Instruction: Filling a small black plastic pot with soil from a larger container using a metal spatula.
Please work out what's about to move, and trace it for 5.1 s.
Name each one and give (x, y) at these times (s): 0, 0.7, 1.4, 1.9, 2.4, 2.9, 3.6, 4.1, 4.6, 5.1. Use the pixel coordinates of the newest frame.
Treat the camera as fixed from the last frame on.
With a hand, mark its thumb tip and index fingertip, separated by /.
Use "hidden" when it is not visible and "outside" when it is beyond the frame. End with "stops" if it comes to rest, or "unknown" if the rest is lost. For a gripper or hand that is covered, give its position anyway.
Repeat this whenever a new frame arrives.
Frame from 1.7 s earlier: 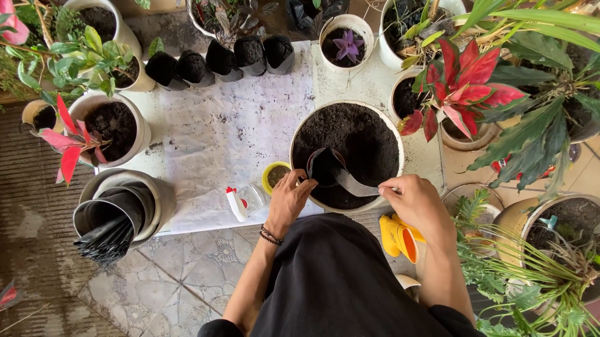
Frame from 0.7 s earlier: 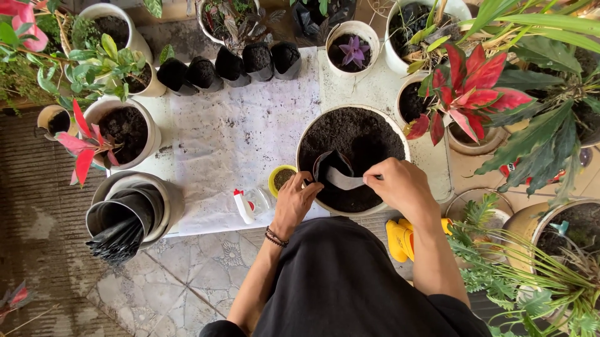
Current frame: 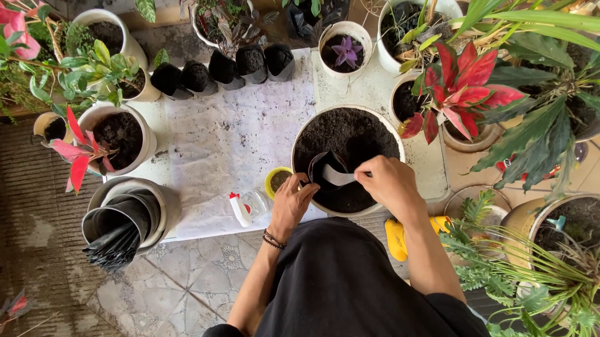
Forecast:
metal spatula: (343, 178) (357, 181) (353, 179) (348, 172) (347, 173) (342, 176) (351, 180) (347, 187) (348, 190) (383, 158)
left hand: (316, 187)/(316, 190) (317, 186)/(317, 188) (316, 187)/(316, 190) (321, 188)/(317, 188) (311, 173)/(306, 163) (309, 169)/(305, 162) (320, 192)/(320, 188) (316, 190)/(316, 192) stops
right hand: (358, 175)/(368, 194) (379, 178)/(385, 197) (376, 178)/(382, 194) (363, 170)/(371, 182) (362, 174)/(371, 186) (358, 176)/(366, 192) (371, 177)/(381, 193) (371, 182)/(385, 199) (371, 178)/(379, 191) (413, 163)/(410, 162)

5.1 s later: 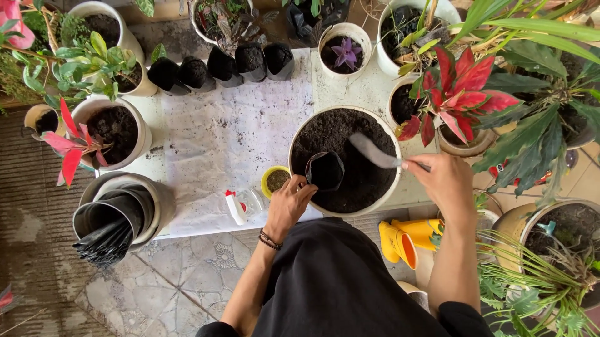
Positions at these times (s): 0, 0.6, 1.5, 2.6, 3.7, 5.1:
metal spatula: (380, 158) (369, 157) (357, 178) (348, 175) (344, 178) (377, 161)
left hand: (316, 189)/(313, 192) (314, 188)/(313, 191) (315, 187)/(313, 191) (311, 174)/(306, 163) (309, 179)/(305, 165) (316, 189)/(316, 188)
right hand: (410, 164)/(407, 163) (383, 159)/(381, 154) (374, 165)/(375, 176) (365, 172)/(373, 193) (359, 174)/(362, 191) (395, 162)/(394, 161)

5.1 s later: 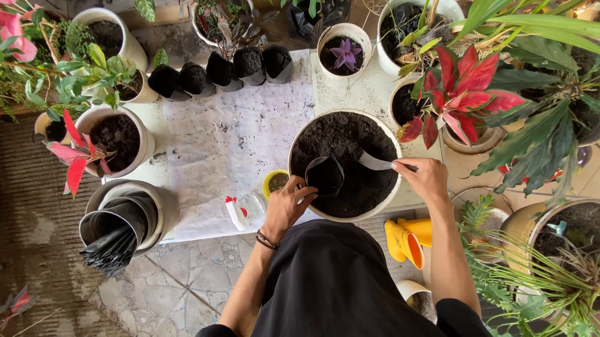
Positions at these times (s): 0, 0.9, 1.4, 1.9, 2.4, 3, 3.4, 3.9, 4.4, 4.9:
metal spatula: (378, 164) (353, 192) (349, 193) (344, 186) (341, 185) (339, 184) (385, 164) (368, 166) (381, 178) (355, 190)
left hand: (315, 194)/(315, 194) (315, 194)/(313, 196) (314, 181)/(304, 171) (309, 182)/(304, 170) (308, 182)/(305, 171) (308, 181)/(305, 171) (310, 183)/(304, 172) (312, 181)/(309, 172) (324, 196)/(321, 196) (324, 197)/(319, 196)
right hand: (396, 165)/(395, 164) (373, 186)/(373, 196) (374, 186)/(371, 193) (364, 184)/(363, 190) (360, 183)/(357, 193) (357, 182)/(358, 196) (414, 170)/(409, 170) (382, 172)/(381, 169) (411, 185)/(409, 182) (378, 189)/(375, 192)

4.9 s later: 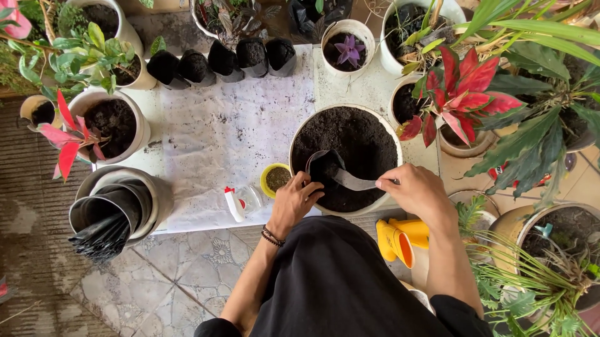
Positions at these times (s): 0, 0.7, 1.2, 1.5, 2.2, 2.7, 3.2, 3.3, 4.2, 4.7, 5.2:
metal spatula: (357, 183) (352, 188) (354, 179) (350, 171) (350, 188) (356, 191) (355, 184) (353, 178) (389, 156) (368, 167) (383, 172)
right hand: (381, 183)/(377, 187) (374, 186)/(371, 194) (380, 179)/(376, 184) (374, 170)/(368, 177) (372, 186)/(370, 195) (382, 187)/(383, 206) (379, 181)/(386, 203) (377, 177)/(383, 198) (402, 168)/(403, 167) (381, 172)/(381, 170) (406, 180)/(408, 179)

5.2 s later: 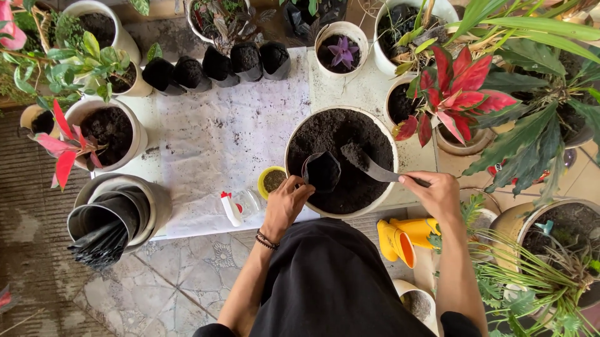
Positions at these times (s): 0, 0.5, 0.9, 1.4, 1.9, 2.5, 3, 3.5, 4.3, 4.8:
metal spatula: (379, 173) (348, 184) (347, 182) (349, 183) (346, 194) (349, 175) (341, 189) (341, 180) (353, 188) (351, 194)
left hand: (314, 189)/(312, 192) (315, 188)/(311, 192) (311, 180)/(300, 172) (306, 181)/(302, 169) (306, 181)/(304, 169) (306, 183)/(303, 170) (305, 182)/(302, 170) (308, 180)/(303, 169) stops
right hand: (402, 181)/(403, 179) (362, 183)/(364, 186) (366, 183)/(364, 193) (368, 183)/(369, 194) (365, 188)/(364, 193) (372, 172)/(369, 177) (362, 185)/(361, 188) (360, 177)/(359, 181) (377, 187)/(374, 193) (373, 190)/(371, 195)

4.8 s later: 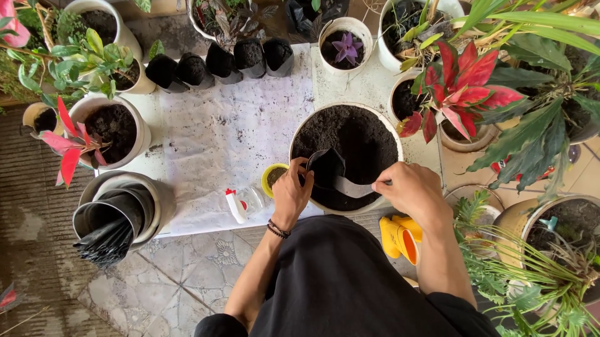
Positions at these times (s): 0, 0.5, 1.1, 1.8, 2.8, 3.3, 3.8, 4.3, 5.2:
metal spatula: (356, 190) (354, 183) (357, 182) (350, 182) (364, 166) (375, 167) (353, 181) (350, 182) (354, 177)
left hand: (311, 174)/(307, 161) (310, 174)/(306, 162) (333, 193)/(330, 186) (319, 187)/(319, 187) (317, 186)/(316, 188) (318, 186)/(318, 186) (318, 185)/(317, 187) (318, 186)/(318, 187) (312, 165)/(316, 161)
right hand: (378, 187)/(376, 192) (375, 181)/(375, 181) (379, 177)/(378, 185) (373, 180)/(373, 189) (376, 177)/(375, 174) (391, 178)/(392, 175) (373, 183)/(373, 181) (374, 186)/(374, 183) (378, 182)/(375, 179)

